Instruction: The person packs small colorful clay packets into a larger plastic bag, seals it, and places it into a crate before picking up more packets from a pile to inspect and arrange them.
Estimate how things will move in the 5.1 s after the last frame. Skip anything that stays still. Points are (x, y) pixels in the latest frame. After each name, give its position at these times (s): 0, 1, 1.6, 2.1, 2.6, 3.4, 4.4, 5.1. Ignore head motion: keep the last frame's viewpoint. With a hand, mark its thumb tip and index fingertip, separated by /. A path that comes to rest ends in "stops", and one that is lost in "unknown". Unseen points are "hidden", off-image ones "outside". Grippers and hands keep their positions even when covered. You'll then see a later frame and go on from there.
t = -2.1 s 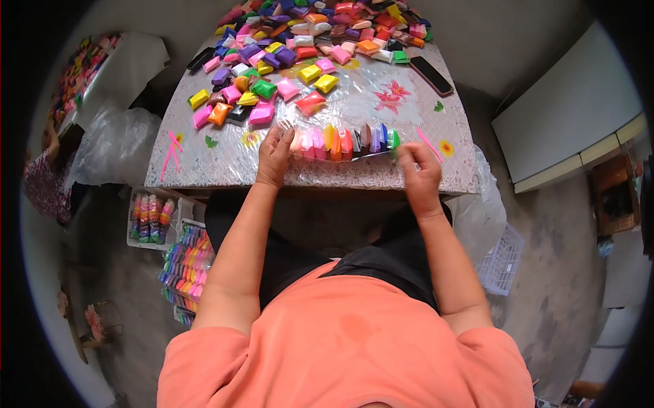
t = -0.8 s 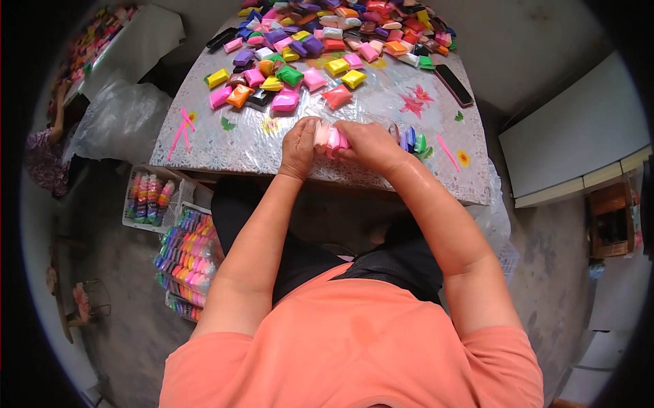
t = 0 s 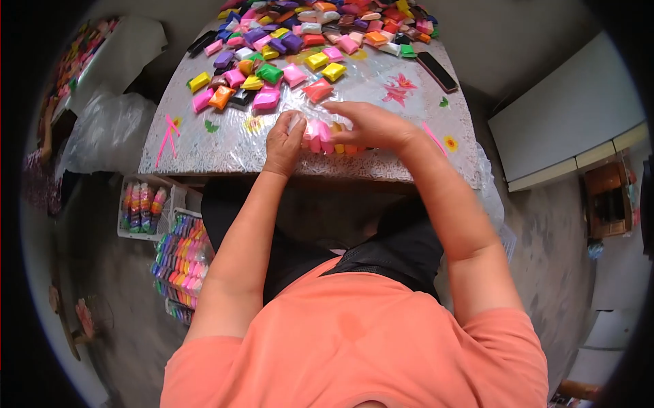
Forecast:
right hand: (336, 140)/(327, 104) (356, 136)/(340, 105) (382, 147)/(356, 119) (371, 147)/(357, 120) (374, 149)/(361, 125) (348, 150)/(338, 124) (394, 146)/(380, 114) (389, 142)/(381, 121)

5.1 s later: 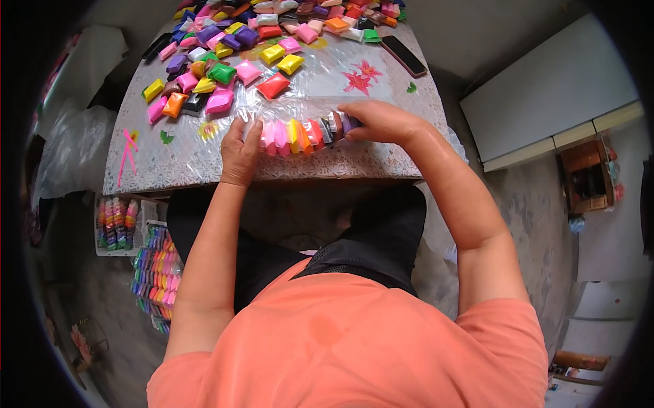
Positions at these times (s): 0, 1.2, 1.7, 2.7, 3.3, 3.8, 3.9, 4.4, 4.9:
clear plastic bag of colorful clay packets: (312, 135) (316, 135) (315, 135) (304, 124) (306, 122) (300, 125) (298, 126) (300, 121) (307, 121)
left hand: (259, 122)/(257, 122) (259, 122)/(257, 117) (249, 115)/(256, 117) (241, 103)/(225, 95) (308, 132)/(303, 108) (256, 155)/(222, 113) (262, 152)/(229, 107) (255, 143)/(234, 114) (249, 144)/(239, 118)
right hand: (351, 137)/(342, 114) (370, 117)/(364, 93) (358, 148)/(360, 111) (351, 110)/(358, 100) (352, 119)/(348, 101) (363, 115)/(364, 100) (338, 124)/(338, 106) (270, 138)/(264, 109) (253, 149)/(247, 115)

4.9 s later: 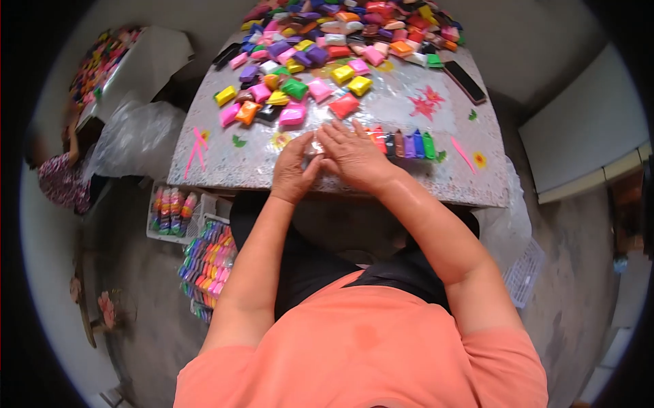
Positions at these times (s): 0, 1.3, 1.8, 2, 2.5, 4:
left hand: (319, 158)/(312, 133) (363, 169)/(360, 137) (383, 164)/(378, 133) (405, 160)/(399, 124) (397, 158)/(396, 123) (342, 108)/(335, 96)
right hand: (324, 163)/(320, 131) (386, 165)/(379, 127) (427, 159)/(432, 121) (425, 168)/(430, 134) (422, 168)/(439, 136) (415, 116)/(413, 97)

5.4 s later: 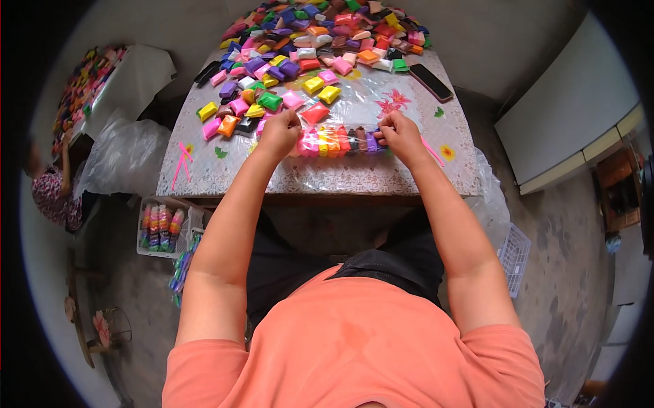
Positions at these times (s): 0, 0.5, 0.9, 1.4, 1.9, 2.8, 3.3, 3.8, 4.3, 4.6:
clear plastic bag of colorful clay packets: (339, 141) (340, 144) (337, 144) (342, 144) (336, 142) (326, 129) (319, 154) (328, 154) (337, 159) (331, 155)
left hand: (299, 128)/(296, 127) (295, 139)/(298, 139) (289, 151)/(291, 149) (284, 150)/(282, 145) (307, 164)/(288, 140) (272, 126)/(271, 107) (267, 179)/(269, 147) (285, 170)/(276, 140) (296, 179)/(291, 154) (279, 160)/(284, 148)
right hand: (381, 126)/(380, 125) (385, 141)/(384, 140) (384, 144)/(380, 142) (403, 143)/(399, 140) (379, 161)/(389, 135) (384, 126)/(384, 117) (381, 163)/(380, 146) (392, 149)/(391, 131) (387, 159)/(384, 144) (380, 150)/(374, 142)

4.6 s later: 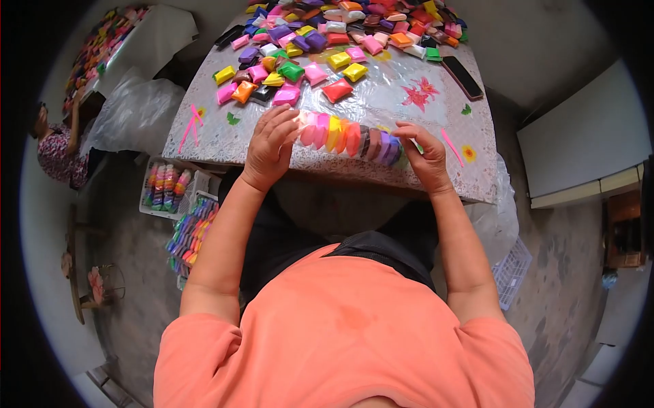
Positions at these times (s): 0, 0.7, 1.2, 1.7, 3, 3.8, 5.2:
clear plastic bag of colorful clay packets: (348, 138) (341, 143) (344, 145) (337, 140) (261, 232) (202, 277) (211, 240)
left hand: (292, 136)/(299, 124) (339, 191)/(337, 153) (327, 194)/(335, 160) (289, 159)/(289, 127) (229, 298)/(228, 271) (165, 299)/(176, 287) (246, 305)/(247, 306)
right hand: (401, 140)/(396, 130) (357, 185)/(346, 156) (373, 189)/(357, 165) (371, 167)/(381, 119) (221, 231)/(200, 199) (237, 154)/(224, 134) (292, 148)/(284, 140)

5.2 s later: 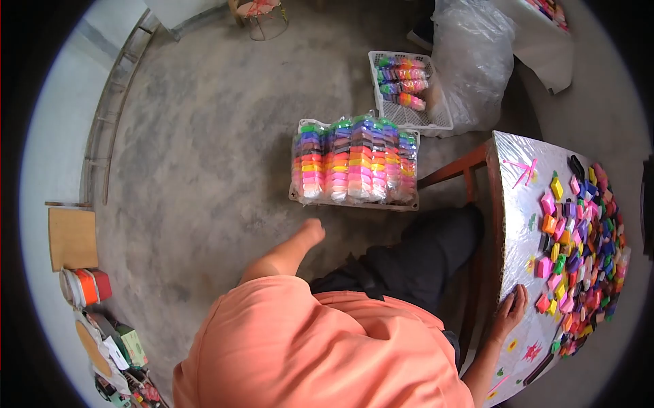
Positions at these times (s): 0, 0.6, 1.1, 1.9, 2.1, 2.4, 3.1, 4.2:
green clay packet: (559, 264) (559, 264) (559, 264) (559, 264) (559, 264) (559, 264) (559, 264) (514, 346)
left hand: (322, 231)/(317, 228) (454, 270)/(451, 261) unknown
right hand: (514, 296)/(519, 286) (513, 298)/(516, 292) (515, 304)/(517, 302) (515, 308)/(517, 306) (505, 301)/(508, 298) (512, 311)/(517, 308) (516, 308)/(520, 305) (511, 350)/(525, 346)

